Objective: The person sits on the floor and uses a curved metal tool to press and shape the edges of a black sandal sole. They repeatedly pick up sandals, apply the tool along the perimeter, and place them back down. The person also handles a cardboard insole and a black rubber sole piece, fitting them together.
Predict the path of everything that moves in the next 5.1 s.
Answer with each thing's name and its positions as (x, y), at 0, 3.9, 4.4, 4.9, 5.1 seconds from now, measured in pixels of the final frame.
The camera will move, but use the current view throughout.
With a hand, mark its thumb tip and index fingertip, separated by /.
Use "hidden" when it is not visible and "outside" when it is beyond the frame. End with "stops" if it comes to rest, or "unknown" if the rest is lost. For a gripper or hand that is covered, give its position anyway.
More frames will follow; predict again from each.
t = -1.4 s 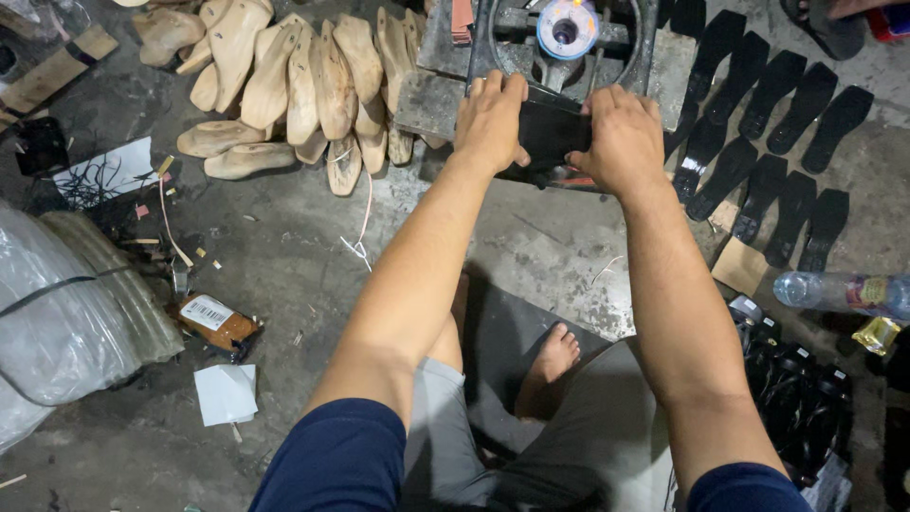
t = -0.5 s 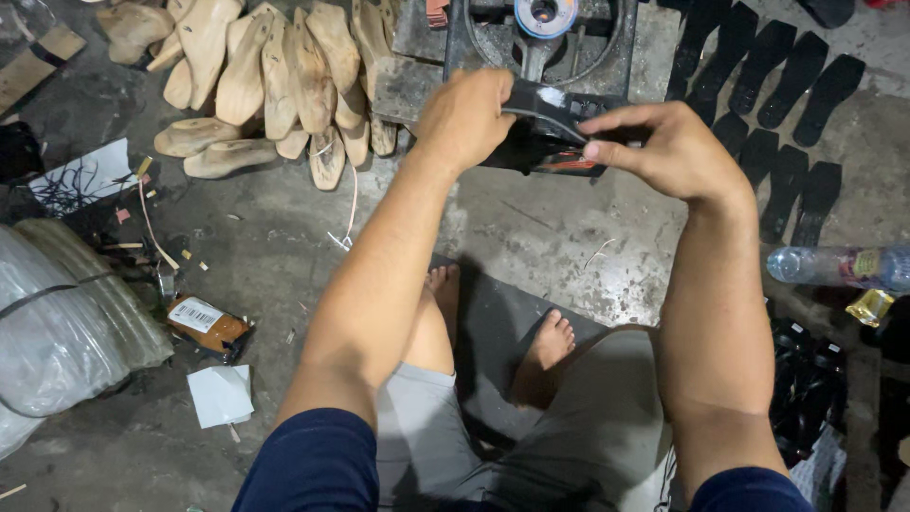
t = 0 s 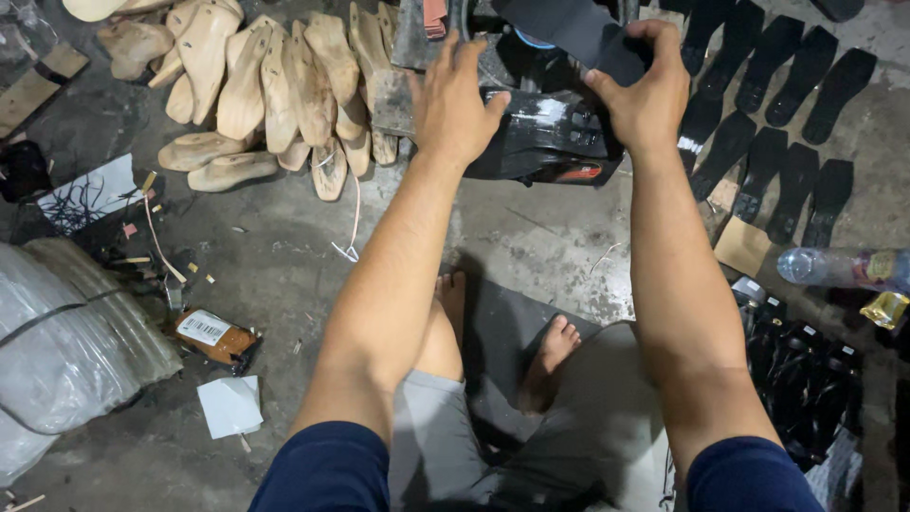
black rubber sole: (572, 28) (580, 479) stops
left hand: (503, 100)/(478, 41) (351, 343)/(355, 291) (414, 316)/(406, 288) (458, 320)/(452, 282) (642, 378)/(687, 315)

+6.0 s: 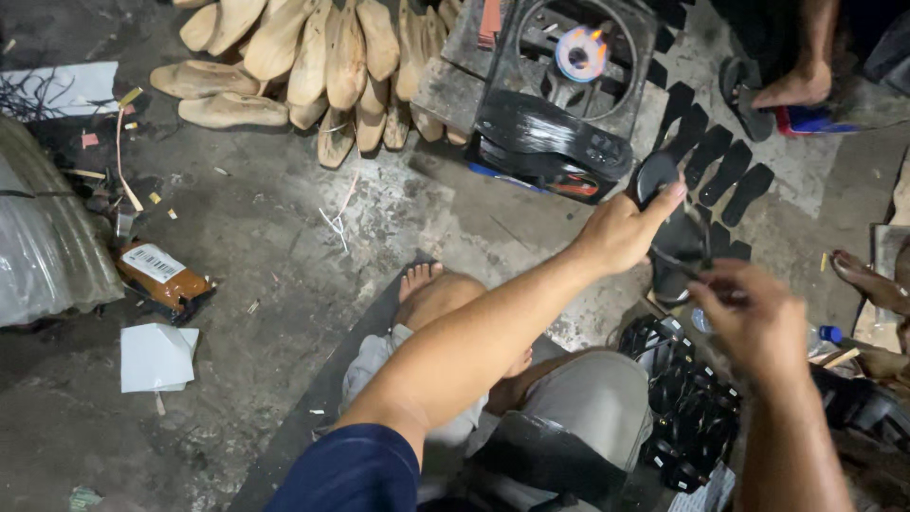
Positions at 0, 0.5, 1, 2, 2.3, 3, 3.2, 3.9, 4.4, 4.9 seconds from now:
black rubber sole: (552, 458) (552, 458) (552, 458) (552, 458) (552, 458) (552, 458) (552, 458) (552, 458) (552, 458) (698, 464)
black strapped sandal with cardboard insole: (674, 228) (621, 47) (620, 118) (618, 332) (570, 454) (564, 489) (566, 483) (545, 433) (528, 451) (530, 466)
left hand: (682, 194)/(675, 193) (656, 276)/(638, 243) (646, 274)/(631, 242) (659, 283)/(666, 244) (621, 418)/(616, 381) (591, 452)/(590, 426) (561, 454)/(550, 467) (546, 355)/(561, 360) (531, 358)/(540, 350) (533, 392)/(542, 350)
right hand: (696, 287)/(710, 274) (655, 66)/(664, 53) unknown

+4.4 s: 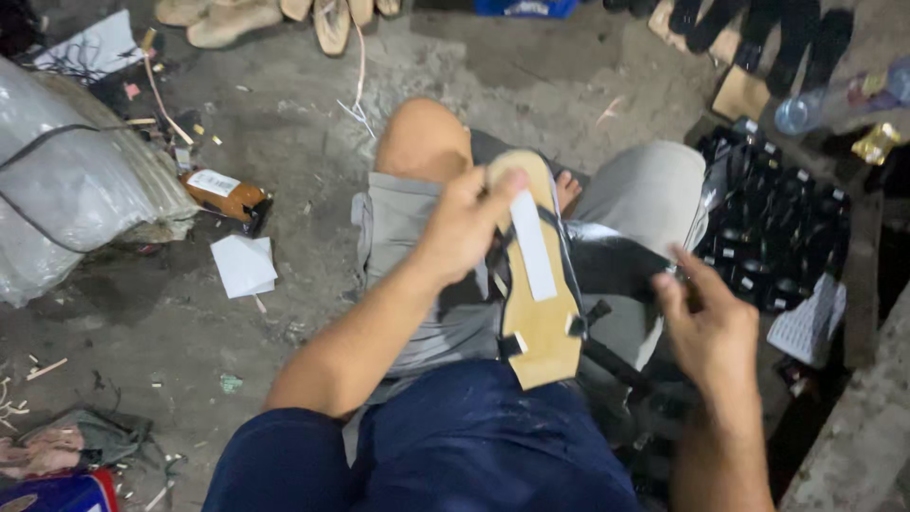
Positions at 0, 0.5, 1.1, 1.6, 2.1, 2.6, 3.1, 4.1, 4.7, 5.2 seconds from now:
black rubber sole: (611, 263) (747, 280) (647, 315) (589, 298) (586, 297) (582, 304) (567, 274) (608, 285) (619, 289) (615, 302)
black strapped sandal with cardboard insole: (535, 267) (535, 278) (551, 280) (551, 287) (550, 304) (541, 309) (559, 270) (597, 249) (622, 242) (635, 266)
left hand: (518, 171)/(535, 171) (525, 205)/(530, 164) (535, 213)/(558, 174) (523, 243)/(580, 200) (529, 253)/(588, 209) (568, 261)/(581, 205) (502, 205)/(509, 163) (563, 333)/(548, 278) (578, 281)/(543, 244) (609, 298)/(626, 245)
right hand: (652, 289)/(661, 266) (850, 297)/(844, 292) (673, 289)/(679, 260) (611, 275)/(619, 247) (607, 279)/(613, 252) (594, 288)/(608, 249) (604, 336)/(602, 305) (644, 262)/(666, 246) (663, 270)/(695, 245) (653, 285)/(670, 270)

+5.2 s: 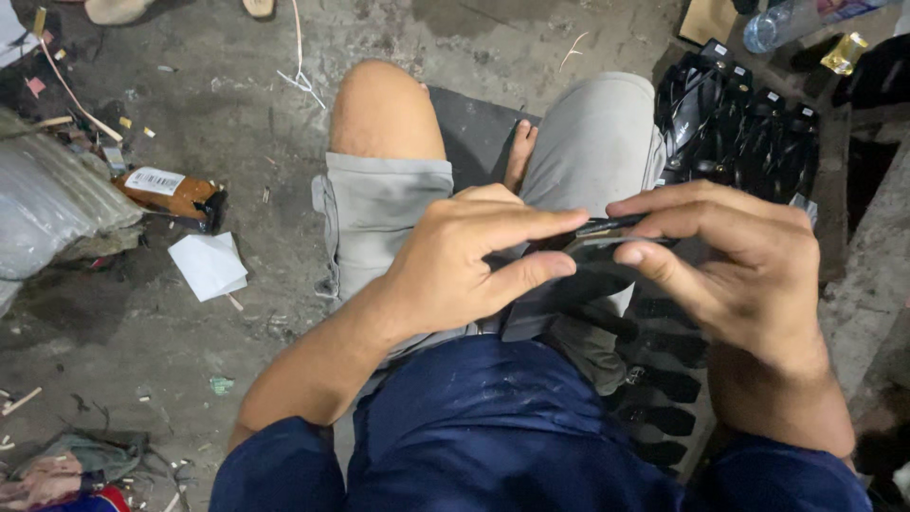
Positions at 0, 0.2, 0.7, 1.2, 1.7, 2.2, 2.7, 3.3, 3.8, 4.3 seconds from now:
black rubber sole: (576, 277) (586, 279) (588, 278) (600, 294) (537, 241) (597, 236) (486, 192) (599, 214) (593, 214) (713, 265)
black strapped sandal with cardboard insole: (597, 232) (608, 234) (599, 233) (592, 260) (533, 276) (596, 246) (471, 215) (478, 203) (590, 227) (711, 274)
left hand: (571, 271)/(584, 212) (576, 279)/(587, 230) (559, 256)/(565, 226) (588, 281)/(587, 256) (427, 177)/(425, 136) (596, 265)/(604, 217) (613, 239)/(615, 223) (627, 234)/(614, 219) (618, 232)/(602, 216) (725, 283)/(720, 247)
right hand: (618, 250)/(636, 232) (620, 263)/(639, 239) (647, 253)/(665, 234) (644, 275)/(644, 255) (621, 321)/(633, 260) (608, 253)/(630, 225) (604, 247)/(616, 223) (628, 243)/(630, 222) (650, 243)/(645, 226) (802, 304)/(802, 277)

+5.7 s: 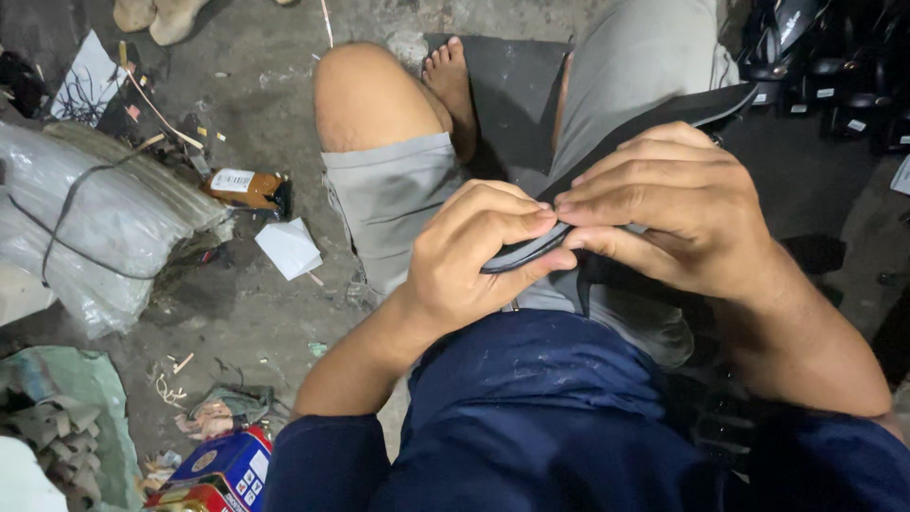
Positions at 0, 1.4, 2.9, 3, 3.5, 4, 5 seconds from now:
black rubber sole: (611, 149) (612, 176) hidden hidden hidden hidden (536, 184)
black strapped sandal with cardboard insole: (597, 178) (602, 206) (553, 143) (534, 166) (518, 205) (526, 214) (501, 168)
left hand: (577, 260)/(550, 215) (562, 292)/(545, 272) (518, 216)/(528, 170) (489, 206)/(509, 162) (511, 212)/(515, 197) (473, 236)/(487, 191) (474, 192)/(421, 87)
right hand: (574, 249)/(574, 216) (621, 265)/(631, 218) (570, 202)/(561, 204) (564, 221)/(552, 217) (533, 248)/(530, 222) (565, 250)/(558, 247) (540, 258)/(557, 234)

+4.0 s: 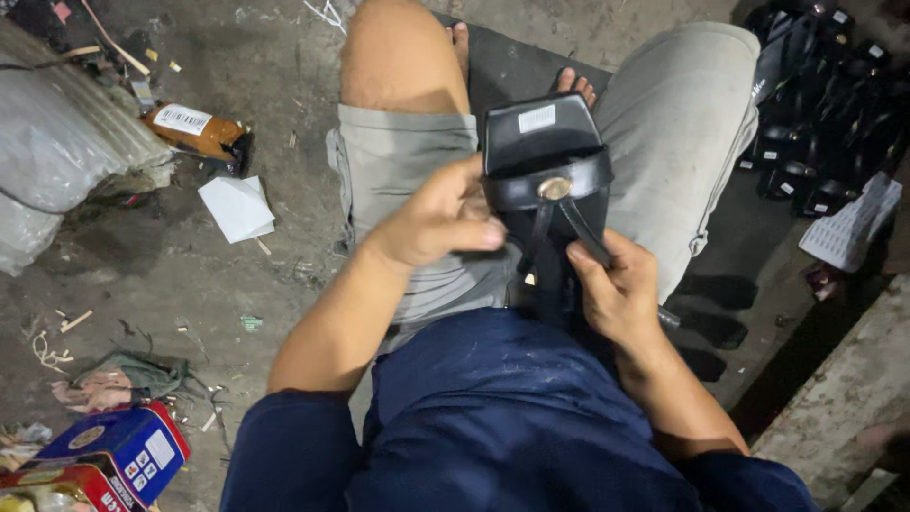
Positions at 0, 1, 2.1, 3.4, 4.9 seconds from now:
black rubber sole: hidden (575, 177) (605, 239) stops
black strapped sandal with cardboard insole: (547, 206) (542, 155) (588, 223) (591, 231) (580, 226)
curved metal tool with dark handle: (664, 317) (664, 317) (706, 318) (740, 312) (732, 288)
left hand: (501, 219)/(526, 176) (535, 172)/(483, 48) (562, 323)/(615, 147) (578, 295)/(612, 180) (575, 286)/(607, 129)
right hand: (570, 249)/(563, 245) (554, 253)/(570, 232) (620, 346)/(620, 325) (602, 321)/(615, 304) (608, 290)/(621, 275)

